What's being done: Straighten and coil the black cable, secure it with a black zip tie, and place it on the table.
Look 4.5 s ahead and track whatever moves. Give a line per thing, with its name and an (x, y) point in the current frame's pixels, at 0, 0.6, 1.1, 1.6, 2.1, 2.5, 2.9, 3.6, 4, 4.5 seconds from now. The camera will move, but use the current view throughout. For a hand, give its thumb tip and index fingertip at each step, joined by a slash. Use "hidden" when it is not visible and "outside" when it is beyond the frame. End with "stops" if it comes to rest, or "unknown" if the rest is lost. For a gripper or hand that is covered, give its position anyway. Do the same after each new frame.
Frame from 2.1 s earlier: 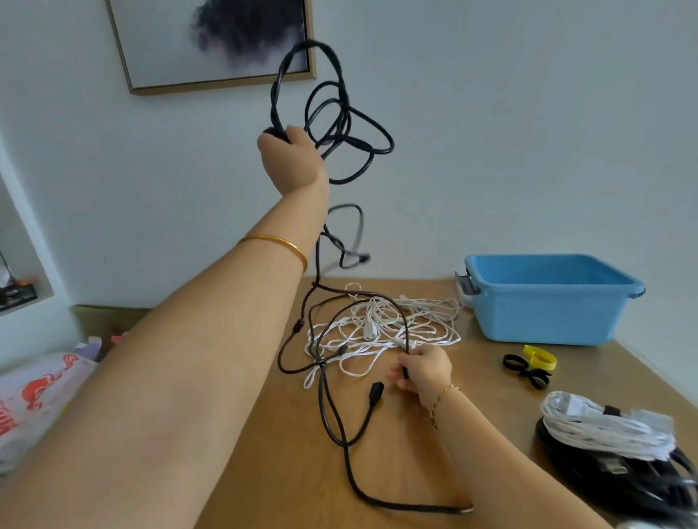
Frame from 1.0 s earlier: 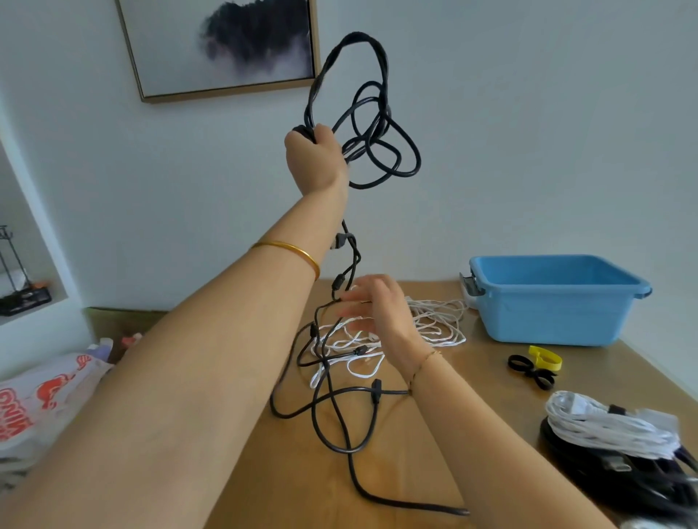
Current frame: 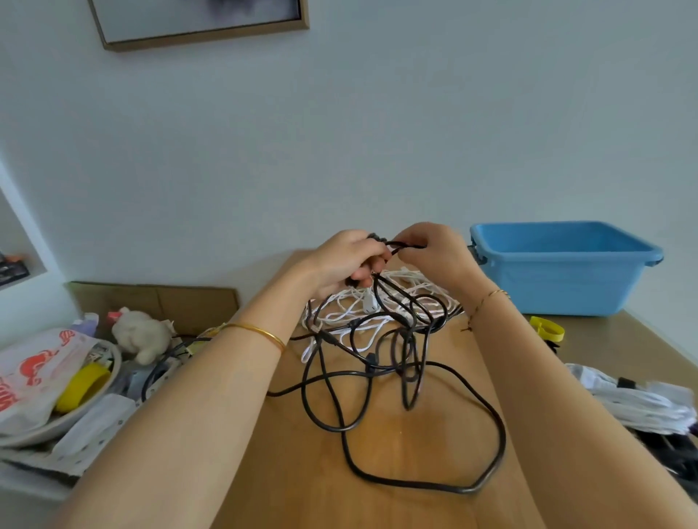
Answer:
black USB extension cable: (393, 292) (396, 297) (397, 265) (394, 259) (392, 265) (379, 248) (366, 269) (382, 243) (372, 235) (363, 243)
left hand: (385, 251)/(388, 256) (380, 260)/(388, 276) (345, 232)/(356, 230) (312, 204)/(322, 204) (330, 200)/(345, 205) (320, 198)/(351, 190) (305, 190)/(312, 183) (348, 235)/(344, 217) (319, 222)/(314, 226) (297, 212)/(298, 213)
right hand: (400, 251)/(391, 246) (416, 269)/(397, 261) (412, 253)/(398, 241) (436, 256)/(422, 249) (418, 265)/(392, 251) (377, 261)/(364, 260) (370, 286)/(350, 286) (390, 229)/(382, 235) (403, 237)/(409, 227) (424, 275)/(415, 278)

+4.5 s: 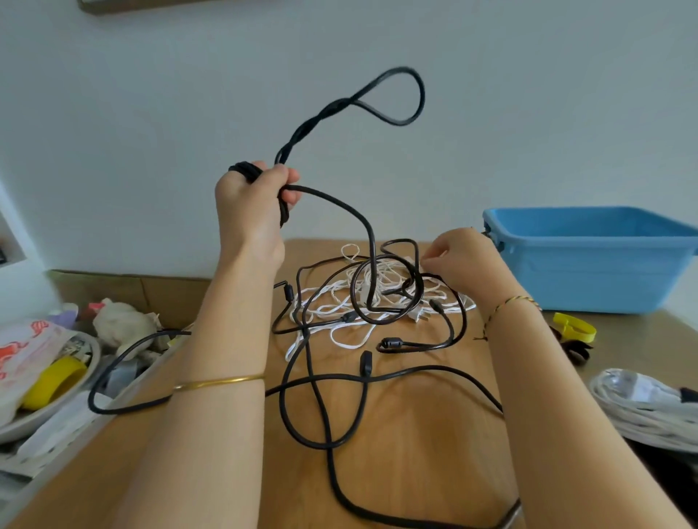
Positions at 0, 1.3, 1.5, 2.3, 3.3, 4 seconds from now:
black USB extension cable: (360, 218) (384, 243) (379, 228) (354, 212) (365, 206) (341, 216)
left hand: (280, 176)/(280, 176) (371, 242)/(350, 250) (370, 219)/(356, 239) (324, 184)/(317, 204) (354, 231)/(335, 249) (309, 172)/(330, 163)
right hand: (432, 259)/(421, 264) (459, 172)/(448, 198) (443, 197)/(433, 221) (378, 258)/(373, 258) (369, 211)/(367, 220) (393, 199)/(357, 232)

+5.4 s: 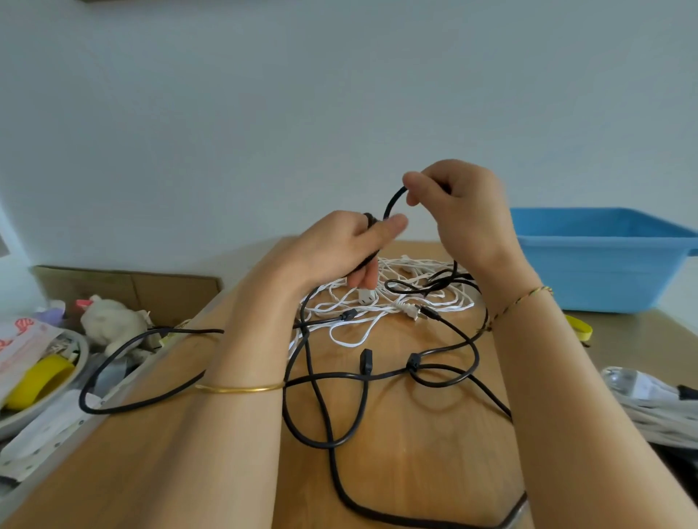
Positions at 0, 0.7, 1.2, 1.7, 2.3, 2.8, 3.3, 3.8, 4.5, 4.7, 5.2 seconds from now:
black USB extension cable: (387, 213) (338, 213) (324, 222) (375, 244) (356, 229) (339, 227) (356, 231) (363, 211) (330, 205) (332, 213) (359, 205)
left hand: (403, 214)/(383, 258) (305, 156)/(340, 153) (301, 168)/(321, 182) (365, 229)/(361, 235) (366, 245)/(354, 285) (348, 217)/(358, 248) (359, 260)/(347, 279) (371, 221)/(387, 261) (295, 149)/(309, 153) (312, 160)/(331, 168) (364, 185)/(347, 194)
right hand: (408, 170)/(406, 202) (374, 240)/(370, 242) (369, 268)/(357, 257) (392, 220)/(388, 190) (420, 188)/(414, 181) (358, 229)/(370, 227) (386, 172)/(372, 190) (444, 188)/(432, 209) (380, 279)/(368, 276) (370, 290)/(369, 286) (385, 225)/(379, 249)

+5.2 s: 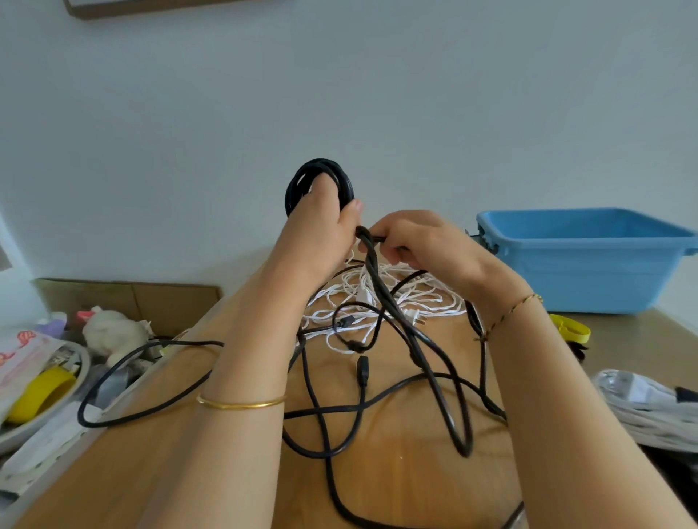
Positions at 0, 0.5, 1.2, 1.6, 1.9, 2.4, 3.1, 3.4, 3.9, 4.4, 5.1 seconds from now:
black USB extension cable: (351, 213) (354, 213) (332, 217) (318, 187) (391, 147) (437, 37) outside outside outside outside (379, 11)
left hand: (356, 193)/(339, 202) (352, 214)/(349, 229) (316, 226)/(305, 222) (308, 188)/(304, 193) (364, 157)/(367, 176) (387, 77)/(390, 92) outside outside outside outside outside/(366, 5)
right hand: (378, 232)/(372, 256) (362, 225)/(368, 250) (427, 178)/(423, 223) (385, 226)/(392, 270) (390, 183)/(376, 195) (436, 63)/(417, 97) outside outside outside outside (356, 36)/(345, 57)

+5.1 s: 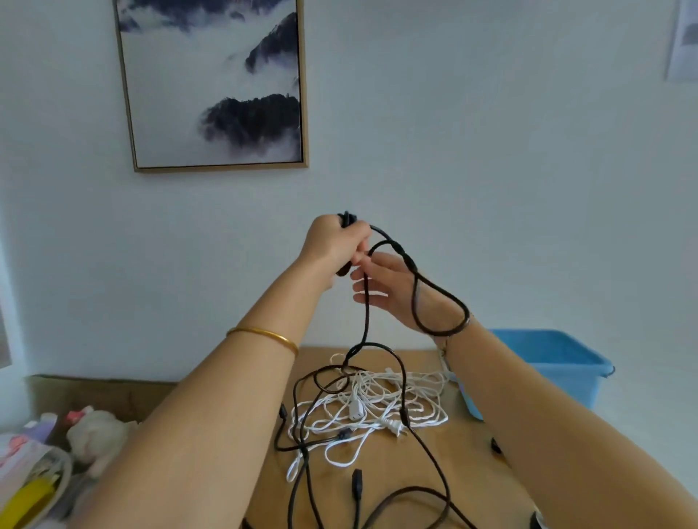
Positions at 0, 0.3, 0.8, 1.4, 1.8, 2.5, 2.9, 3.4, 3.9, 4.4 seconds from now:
black USB extension cable: (369, 245) (367, 305) (370, 318) (303, 285) (324, 322) (358, 359) (354, 290) (359, 298) (358, 345) (349, 318)
left hand: (361, 233)/(362, 246) (368, 318)/(363, 324) (366, 289)/(370, 302) (285, 259)/(288, 261) (328, 327)/(334, 341) (363, 338)/(383, 369) (338, 255)/(368, 256) (364, 296)/(365, 322) (371, 330)/(364, 360) (345, 288)/(353, 305)
right hand: (356, 260)/(348, 265) (380, 300)/(370, 306) (424, 319)/(410, 332) (433, 363)/(435, 375) (429, 320)/(450, 336) (465, 306)/(458, 323) (397, 345)/(394, 368) (380, 347)/(372, 355) (382, 323)/(381, 332) (395, 327)/(396, 330)

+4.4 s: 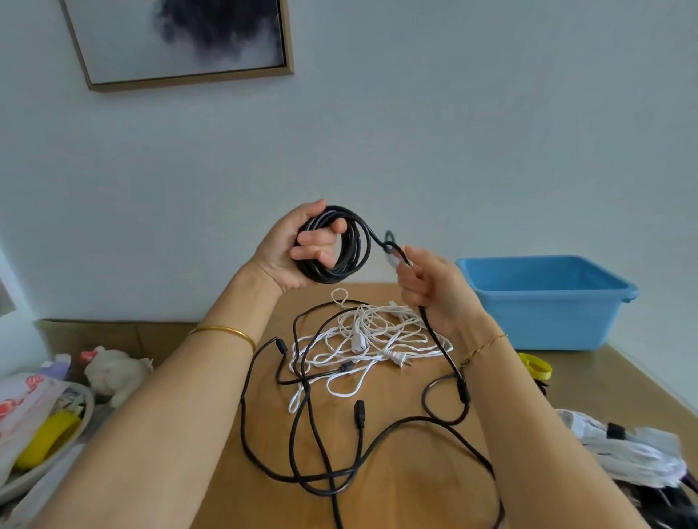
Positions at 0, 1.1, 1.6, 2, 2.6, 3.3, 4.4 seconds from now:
black USB extension cable: (344, 244) (305, 272) (350, 321) (342, 236) (350, 234) (360, 244) (387, 315)
left hand: (338, 208)/(347, 228) (318, 272)/(316, 294) (372, 273)/(387, 341) (331, 196)/(367, 215) (367, 244)/(360, 272) (348, 190)/(395, 235) (401, 267)/(413, 326)
right hand: (398, 253)/(400, 256) (415, 194)/(443, 226) (484, 194)/(460, 193) (432, 276)/(423, 285) (367, 274)/(373, 289) (392, 231)/(399, 264) (411, 278)/(401, 285)

